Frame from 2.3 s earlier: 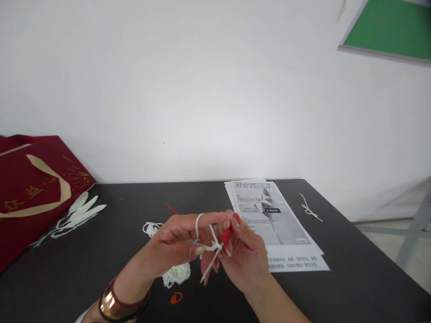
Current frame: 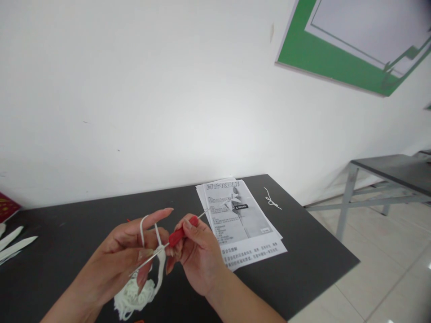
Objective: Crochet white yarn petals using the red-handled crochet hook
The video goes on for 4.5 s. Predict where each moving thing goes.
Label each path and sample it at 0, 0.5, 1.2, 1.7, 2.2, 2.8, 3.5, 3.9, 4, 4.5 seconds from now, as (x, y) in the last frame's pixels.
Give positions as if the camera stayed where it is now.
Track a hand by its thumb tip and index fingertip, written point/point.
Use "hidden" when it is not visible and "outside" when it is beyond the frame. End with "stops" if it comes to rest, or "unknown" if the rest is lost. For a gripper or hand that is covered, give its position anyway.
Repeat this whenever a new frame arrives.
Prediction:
red-handled crochet hook: (181, 232) (179, 234) (177, 231) (177, 228) (184, 230) (192, 229) (195, 229) (197, 232) (199, 235) (197, 253)
white crocheted petal piece: (161, 264) (152, 262) (153, 260) (152, 257) (147, 269) (137, 268) (134, 267) (134, 264) (135, 261) (136, 254)
right hand: (186, 220)/(178, 229) (183, 221)/(175, 230) (184, 217)/(176, 229) (183, 220)/(176, 225) (185, 221)/(183, 229) (192, 221)/(192, 228) (198, 223)/(197, 229) (199, 228)/(197, 233) (201, 233)/(198, 237) (196, 254)/(187, 252)

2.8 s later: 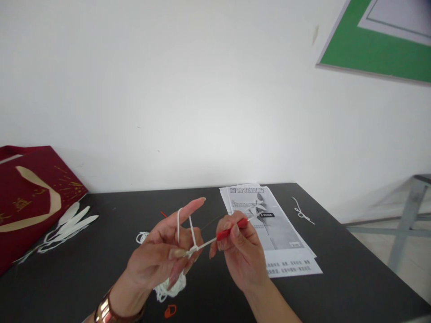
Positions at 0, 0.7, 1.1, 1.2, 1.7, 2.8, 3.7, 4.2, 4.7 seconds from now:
red-handled crochet hook: (231, 230) (236, 231) (238, 233) (241, 237) (241, 253) (210, 264) (212, 262) (230, 247) (246, 244)
white crocheted petal piece: (189, 256) (188, 255) (188, 252) (188, 250) (186, 243) (191, 246) (189, 245) (186, 243) (187, 242)
left hand: (182, 248)/(201, 200) (176, 249)/(197, 199) (175, 251)/(195, 200) (176, 247)/(195, 198) (177, 239)/(193, 195) (185, 239)/(191, 189) (179, 236)/(176, 184) (179, 235)/(172, 182) (181, 236)/(178, 183)
right hand: (231, 223)/(231, 229) (238, 226)/(237, 231) (240, 231)/(239, 234) (242, 236)/(240, 238) (240, 254)/(233, 251) (207, 278)/(194, 279) (214, 279)/(203, 273) (227, 248)/(221, 241) (244, 239)/(242, 237)

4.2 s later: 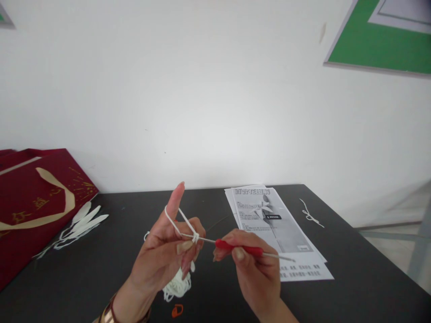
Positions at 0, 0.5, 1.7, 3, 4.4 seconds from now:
red-handled crochet hook: (238, 249) (254, 245) (245, 234) (228, 240) (246, 247)
white crocheted petal piece: (195, 243) (195, 241) (187, 240) (199, 237) (199, 235)
left hand: (187, 235)/(180, 183) (190, 236)/(186, 184) (182, 235)/(193, 189) (198, 226)/(200, 207) (208, 215)/(212, 218)
right hand: (235, 249)/(229, 242) (252, 240)/(250, 238) (245, 227)/(242, 231) (213, 246)/(212, 240) (233, 242)/(228, 217)

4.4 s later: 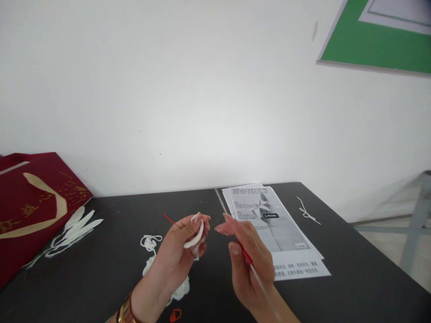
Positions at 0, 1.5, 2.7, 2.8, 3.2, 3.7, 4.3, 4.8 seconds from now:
red-handled crochet hook: (242, 249) (229, 270) (228, 265) (232, 260) (230, 247) (224, 230) stops
white crocheted petal piece: (196, 238) (184, 238) (177, 237) (178, 238) (173, 234) (177, 242) (180, 240) (175, 241)
left hand: (204, 217)/(208, 220) (196, 216)/(196, 222) (195, 217)/(189, 227) (195, 217)/(190, 226) (193, 219)/(187, 224) (187, 218)/(188, 223) (192, 218)/(195, 220) (188, 217)/(190, 223)
right hand: (230, 244)/(224, 219) (221, 265)/(212, 255) (222, 260)/(211, 253) (223, 257)/(214, 250) (226, 243)/(218, 237) (224, 225)/(219, 223) (224, 220)/(218, 220) (226, 222)/(219, 220)

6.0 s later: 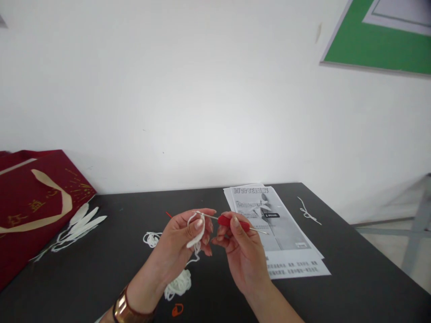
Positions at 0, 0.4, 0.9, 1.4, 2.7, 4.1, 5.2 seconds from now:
red-handled crochet hook: (233, 223) (232, 224) (233, 227) (243, 218) (235, 222) (234, 219) (229, 223)
white crocheted petal piece: (198, 236) (211, 237) (213, 226) (217, 224) (210, 240) (225, 228) (217, 239)
left hand: (207, 220)/(214, 216) (214, 223)/(213, 227) (217, 224)/(220, 224) (196, 209)/(196, 215) (147, 182)/(164, 164) (219, 214)/(197, 182) (212, 222)/(200, 187)
right hand: (233, 218)/(226, 216) (231, 219)/(224, 217) (218, 221)/(220, 214) (227, 219)/(229, 212) (223, 222)/(218, 219) (228, 216)/(221, 213) (222, 223)/(220, 219)

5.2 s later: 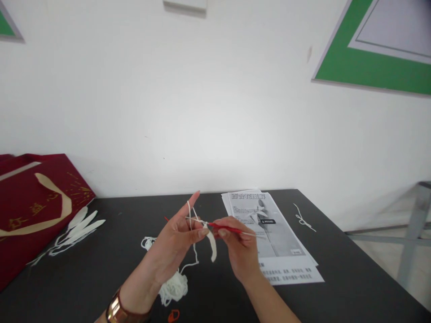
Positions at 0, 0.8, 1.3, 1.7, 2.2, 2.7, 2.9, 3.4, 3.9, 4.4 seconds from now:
red-handled crochet hook: (225, 229) (239, 224) (246, 232) (246, 246) (231, 248) (221, 259) (230, 250) (224, 260) (238, 253) (252, 239)
white crocheted petal piece: (213, 244) (211, 266) (209, 265) (206, 260) (210, 250) (206, 234) (210, 247) (207, 239) (205, 246) (205, 257)
left hand: (209, 228)/(198, 194) (213, 246)/(202, 200) (211, 247)/(202, 201) (208, 242)/(197, 201) (210, 232)/(196, 197) (208, 226)/(180, 188) (208, 230)/(186, 189) (209, 227)/(179, 187) (209, 230)/(185, 189) (209, 240)/(193, 194)
right hand: (218, 229)/(216, 225) (239, 217)/(236, 224) (244, 232)/(241, 233) (235, 248)/(232, 245) (225, 249)/(219, 243) (219, 261)/(210, 251) (224, 254)/(217, 246) (221, 261)/(213, 249) (232, 254)/(226, 247) (249, 238)/(243, 237)

